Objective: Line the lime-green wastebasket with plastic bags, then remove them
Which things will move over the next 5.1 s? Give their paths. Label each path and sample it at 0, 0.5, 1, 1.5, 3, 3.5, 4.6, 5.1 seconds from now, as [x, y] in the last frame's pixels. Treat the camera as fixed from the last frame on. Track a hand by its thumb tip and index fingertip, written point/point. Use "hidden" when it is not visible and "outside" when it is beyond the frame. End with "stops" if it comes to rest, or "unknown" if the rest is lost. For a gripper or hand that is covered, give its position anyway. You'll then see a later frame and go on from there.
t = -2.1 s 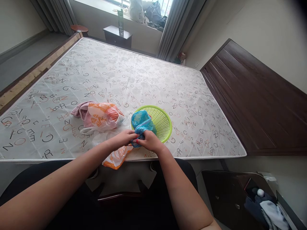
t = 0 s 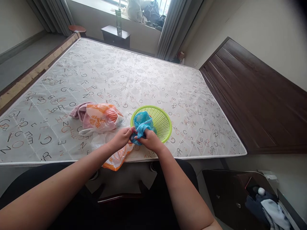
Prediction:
left hand: [136, 127]/[136, 136] [138, 128]/[137, 130] [120, 114]/[117, 118] [108, 108]/[100, 117] [122, 118]/[121, 120] [126, 122]/[128, 129] [133, 130]/[135, 133] [133, 130]/[125, 133]
right hand: [135, 138]/[137, 134] [141, 131]/[141, 131] [159, 119]/[162, 124] [161, 129]/[165, 133] [151, 127]/[157, 119] [165, 122]/[170, 119] [149, 123]/[146, 122] [135, 139]/[131, 140]

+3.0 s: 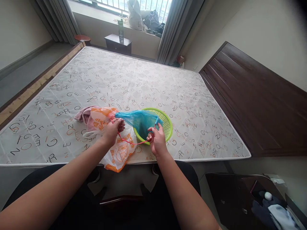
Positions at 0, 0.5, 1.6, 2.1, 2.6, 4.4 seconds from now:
blue drawstring plastic bag: [142, 122] [146, 123] [142, 125] [139, 125] [140, 129] [144, 131]
left hand: [124, 120]/[124, 123] [128, 124]/[130, 131] [135, 132]/[137, 135] [135, 131]/[127, 135] [131, 136]/[128, 135] [129, 136]/[134, 136]
right hand: [152, 129]/[157, 121] [166, 124]/[170, 122] [150, 126]/[147, 124] [136, 141]/[133, 142] [148, 137]/[147, 131] [161, 125]/[158, 124]

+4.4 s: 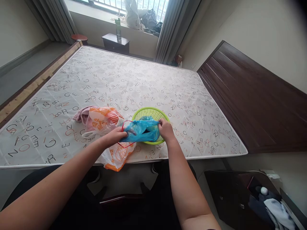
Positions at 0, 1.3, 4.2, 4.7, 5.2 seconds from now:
blue drawstring plastic bag: [142, 130] [151, 128] [149, 144] [149, 143] [148, 141]
left hand: [128, 136]/[133, 136] [111, 123]/[101, 124] [141, 136]/[151, 143] [154, 150]/[146, 163] [150, 150]/[146, 160]
right hand: [160, 124]/[157, 123] [185, 123]/[185, 115] [151, 143]/[155, 143] [149, 143]/[150, 149] [145, 157]/[142, 150]

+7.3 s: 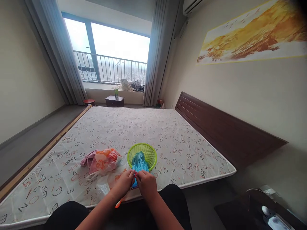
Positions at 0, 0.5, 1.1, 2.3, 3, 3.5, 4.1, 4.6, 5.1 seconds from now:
blue drawstring plastic bag: [139, 164] [140, 164] [140, 163] [138, 165] [137, 169] [144, 171] [138, 162] [85, 139] [70, 174]
right hand: [137, 175]/[138, 179] [137, 175]/[136, 177] [137, 176]/[135, 177] [135, 176]/[134, 170] [145, 165]/[146, 168] [165, 160]/[167, 163] outside [142, 199]/[138, 195] [125, 189]/[121, 187]

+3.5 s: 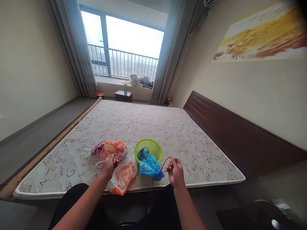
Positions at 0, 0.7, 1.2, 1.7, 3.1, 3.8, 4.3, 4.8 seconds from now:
blue drawstring plastic bag: [150, 165] [144, 156] [96, 129] [82, 159] stops
white plastic bag with orange print: [123, 176] [123, 176] [123, 176] [123, 174] [153, 154] [161, 145] [158, 145] [157, 159]
left hand: [116, 153]/[116, 155] [145, 154]/[145, 155] [83, 139]/[82, 138] [117, 177]/[117, 164] [139, 142]/[137, 143] [142, 140]/[147, 135] [139, 150]/[145, 146] [152, 162]/[150, 162]
right hand: [172, 158]/[174, 160] [122, 217]/[118, 219] [146, 191]/[143, 187] [130, 179]/[126, 177] [160, 156]/[163, 148] [165, 143]/[165, 147] [161, 154]/[159, 153] [162, 160]/[160, 158]

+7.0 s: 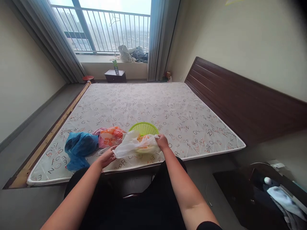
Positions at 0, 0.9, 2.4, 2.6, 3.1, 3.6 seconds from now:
white plastic bag with orange print: [137, 144] [136, 149] [135, 153] [134, 154] [134, 155] [136, 152]
lime-green wastebasket: [143, 136] [143, 136] [135, 156] [134, 157] [133, 157] [134, 154]
left hand: [118, 154]/[119, 147] [139, 163]/[144, 160] [129, 144]/[127, 136] [131, 142]/[131, 136] [126, 141]/[128, 140] unknown
right hand: [156, 138]/[156, 139] [156, 149]/[154, 151] [152, 155]/[148, 143] [152, 157]/[148, 143] [148, 153]/[150, 146] [150, 151]/[153, 145]

